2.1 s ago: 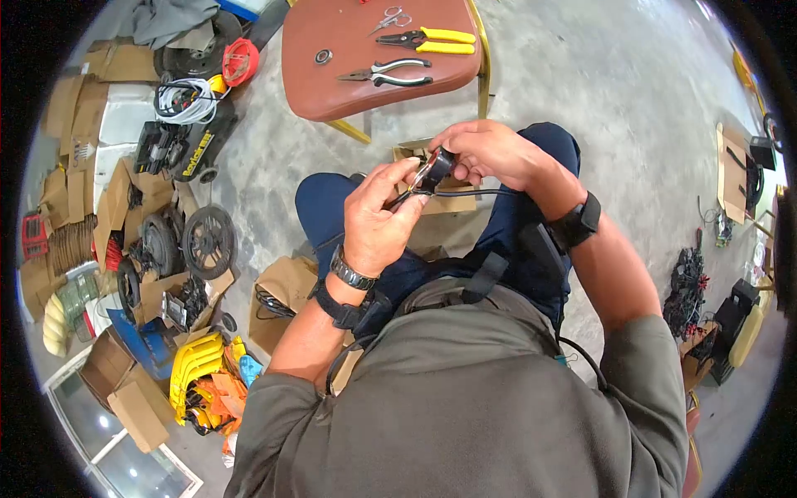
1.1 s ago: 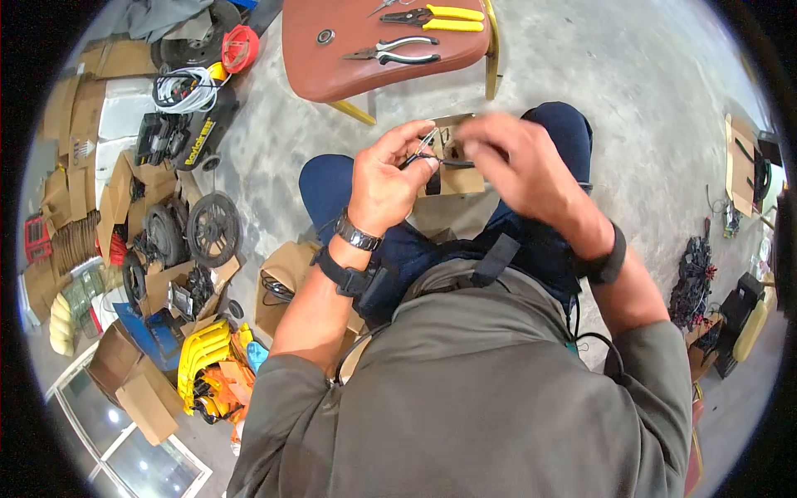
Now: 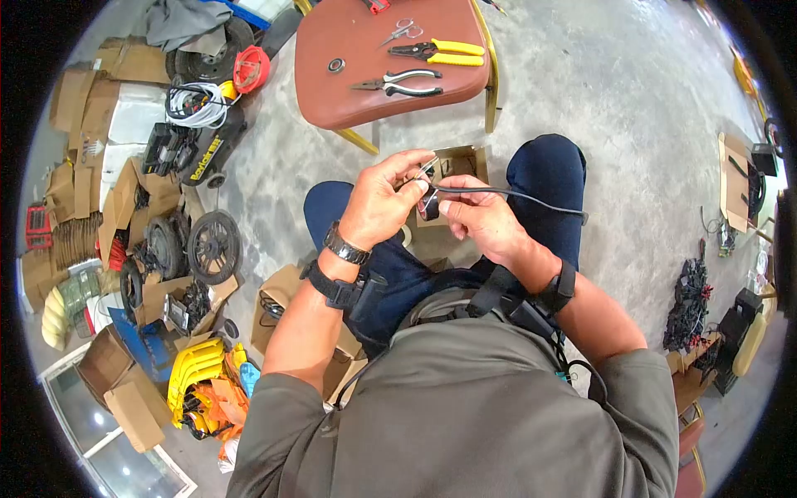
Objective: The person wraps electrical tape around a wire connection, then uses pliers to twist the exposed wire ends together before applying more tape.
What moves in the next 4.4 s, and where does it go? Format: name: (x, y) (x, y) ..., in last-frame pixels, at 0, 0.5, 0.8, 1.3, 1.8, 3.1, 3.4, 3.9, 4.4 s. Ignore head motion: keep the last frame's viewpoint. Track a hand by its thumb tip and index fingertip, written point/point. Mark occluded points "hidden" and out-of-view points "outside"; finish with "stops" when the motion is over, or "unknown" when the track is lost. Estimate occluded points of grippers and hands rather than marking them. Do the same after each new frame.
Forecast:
black electrical tape roll: (428, 205) (427, 211) (428, 217) (426, 221) (439, 230) (448, 202) (454, 181) (443, 175) (432, 184)
black spliced cable: (438, 188) (434, 189) (437, 196) (439, 200) (441, 204) (429, 183) (428, 184) (436, 200) (435, 200)
left hand: (424, 188)/(431, 156) (425, 192)/(432, 160) (423, 198)/(435, 164) (423, 200)/(438, 168) (428, 206)/(437, 178) (424, 193)/(429, 168) (428, 193)/(426, 159) (428, 207)/(424, 162) (422, 209)/(428, 175)
right hand: (442, 207)/(438, 188) (432, 199)/(434, 191) (436, 205)/(437, 199) (440, 213)/(440, 211) (445, 214)/(444, 208) (465, 211)/(457, 186) (470, 198)/(453, 158) (455, 165)/(443, 155) (424, 159)/(422, 178)

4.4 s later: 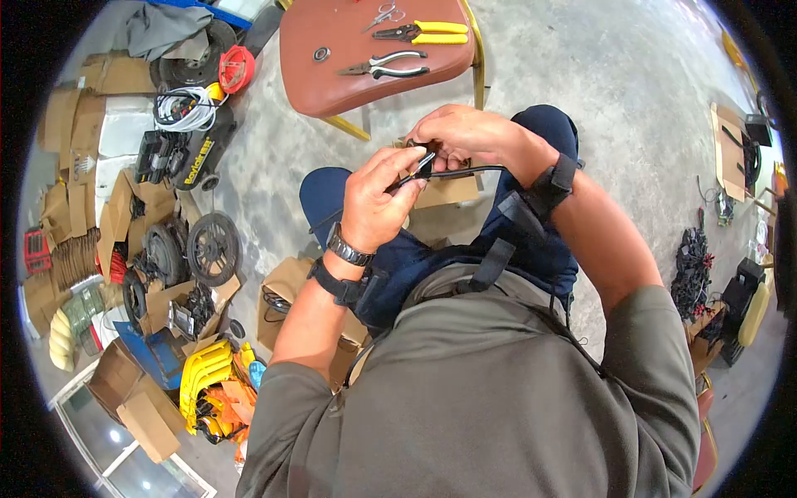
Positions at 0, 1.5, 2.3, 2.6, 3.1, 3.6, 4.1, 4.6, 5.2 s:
black electrical tape roll: (426, 159) (419, 198) (434, 251) (424, 250) (422, 243) (421, 236) (422, 228) (432, 232) (433, 210)
black spliced cable: (430, 174) (428, 172) (430, 233) (435, 235) (431, 231) (419, 222) (417, 220) (429, 214) (428, 202)
left hand: (417, 185)/(420, 150) (415, 177)/(407, 132) (419, 241)/(418, 206) (423, 241)/(425, 210) (427, 240)/(426, 214) (415, 231)/(409, 202) (411, 226)/(399, 197) (419, 220)/(407, 193) (424, 215)/(410, 183)
right hand: (416, 135)/(415, 154) (488, 157)/(493, 149) (479, 222)/(478, 214) (476, 220)/(474, 212) (451, 235)/(460, 227) (437, 225)/(441, 218) (430, 224)/(434, 217) (443, 218)/(448, 213) (446, 205)/(443, 198)

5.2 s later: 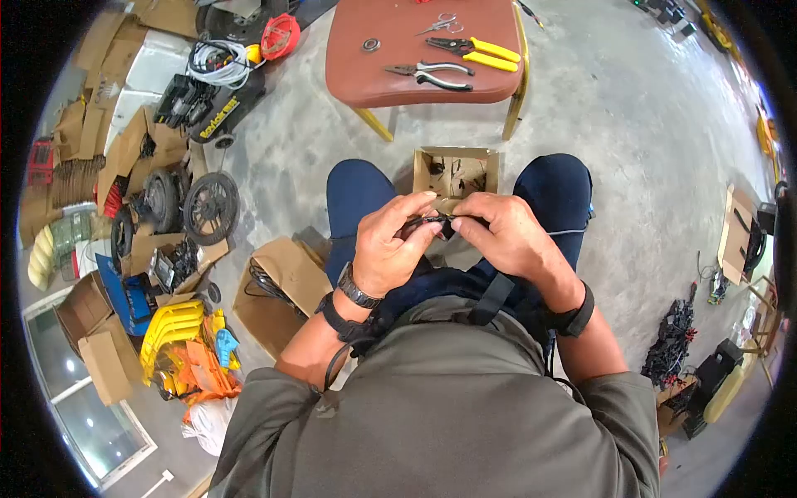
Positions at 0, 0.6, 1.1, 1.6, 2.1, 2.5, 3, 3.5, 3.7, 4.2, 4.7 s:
black electrical tape roll: (446, 227) hidden hidden (425, 250) (424, 249) (423, 247) (425, 244) (422, 247) (425, 242) (424, 249) (416, 244)
black spliced cable: (443, 218) (439, 234) (431, 233) (428, 235) (430, 231) (427, 231) (433, 231) (429, 235) (429, 233) (430, 245) (423, 242)
left hand: (436, 229)/(431, 194) (424, 260)/(443, 239) (428, 268)/(439, 253) (418, 245)/(421, 218) (417, 235)/(416, 205) (416, 228)/(416, 202) (414, 231)/(413, 203) (415, 248)/(411, 211) (417, 251)/(419, 215) (412, 254)/(413, 243) (408, 250)/(408, 232)
right hand: (460, 225)/(459, 217) (447, 239)/(451, 245) (438, 237)/(441, 235) (441, 226)/(442, 228) (443, 226)/(441, 220) (441, 226)/(439, 220) (452, 219)/(444, 205) (448, 241)/(434, 211) (447, 239)/(436, 212) (437, 230)/(426, 218) (440, 241)/(425, 216)

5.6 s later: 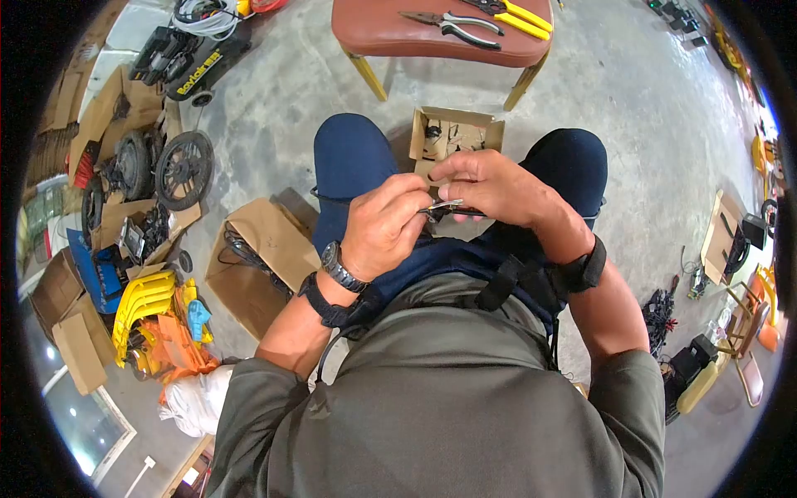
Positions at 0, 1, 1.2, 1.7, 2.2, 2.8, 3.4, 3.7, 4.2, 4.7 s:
black electrical tape roll: (435, 209) (448, 213) (453, 214) (452, 208) (449, 212) (445, 207) (442, 209) (431, 187) (371, 67) outside
black spliced cable: (443, 208) (446, 206) (448, 203) (449, 200) (448, 201) (441, 197) (442, 200) (442, 176) (358, 29) (367, 16)
left hand: (418, 215)/(426, 201) (432, 223)/(432, 205) (434, 222)/(430, 207) (434, 219)/(429, 207) (435, 218)/(430, 206) (433, 210)/(427, 200) (422, 211)/(424, 198) (405, 172)/(410, 156) (333, 22)/outside outside
right hand: (442, 192)/(433, 183) (441, 179)/(428, 157) (446, 175)/(429, 150) (444, 172)/(427, 148) (455, 186)/(438, 160) (463, 202)/(447, 168) (490, 212)/(484, 192) (529, 227)/(517, 220) (519, 218)/(478, 174) (405, 210)/(383, 139)

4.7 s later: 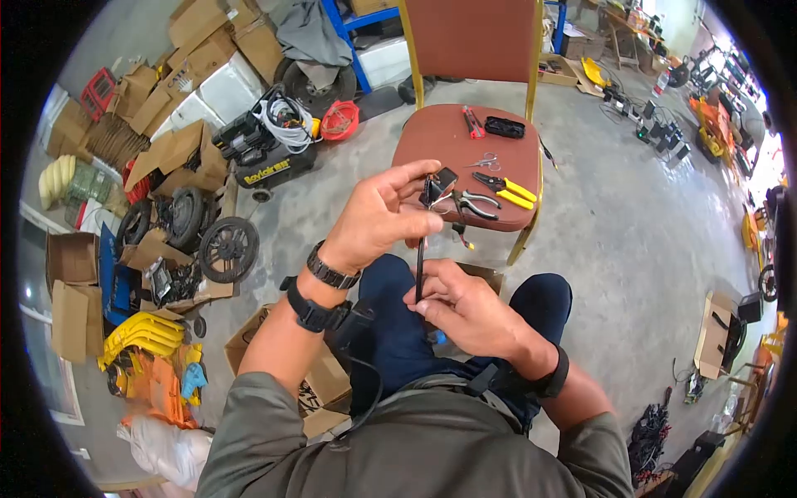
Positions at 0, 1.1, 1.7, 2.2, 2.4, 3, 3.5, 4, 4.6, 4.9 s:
black electrical tape roll: (438, 187) (481, 202) (436, 330) (442, 317) (441, 306) (441, 302) (444, 323) stops
black spliced cable: (425, 218) (452, 137) (452, 308) (452, 312) (449, 308) (442, 298) (444, 306) stops
left hand: (434, 216)/(442, 168) (440, 244)/(474, 113) (425, 327)/(447, 318) (435, 322)/(451, 311) (434, 316)/(446, 298) (428, 306)/(429, 296) (430, 314)/(433, 311) (435, 312)/(435, 313) stops
right hand: (426, 306)/(421, 273) (586, 206)/(575, 192) (535, 325)/(531, 317) (493, 323)/(490, 306) (466, 314)/(465, 299) (459, 301)/(460, 298) (459, 310)/(460, 308) (462, 310)/(462, 308) (455, 304)/(451, 300) (453, 299)/(451, 301)

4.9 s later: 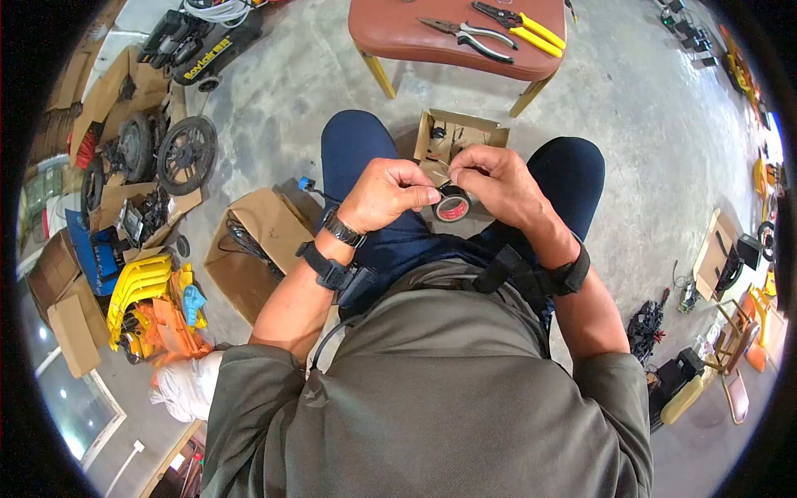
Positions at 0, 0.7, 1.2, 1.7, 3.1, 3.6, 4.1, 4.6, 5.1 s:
black electrical tape roll: (451, 204) (452, 201) (449, 202) (442, 204) (443, 194) (448, 192) stops
left hand: (438, 196)/(429, 197) (440, 191)/(433, 193) (438, 186)/(433, 187) (433, 181)/(431, 186) (440, 187)/(439, 174) (440, 182)/(442, 173) (438, 183)/(437, 176) (436, 176)/(437, 170) (441, 171)/(445, 165)

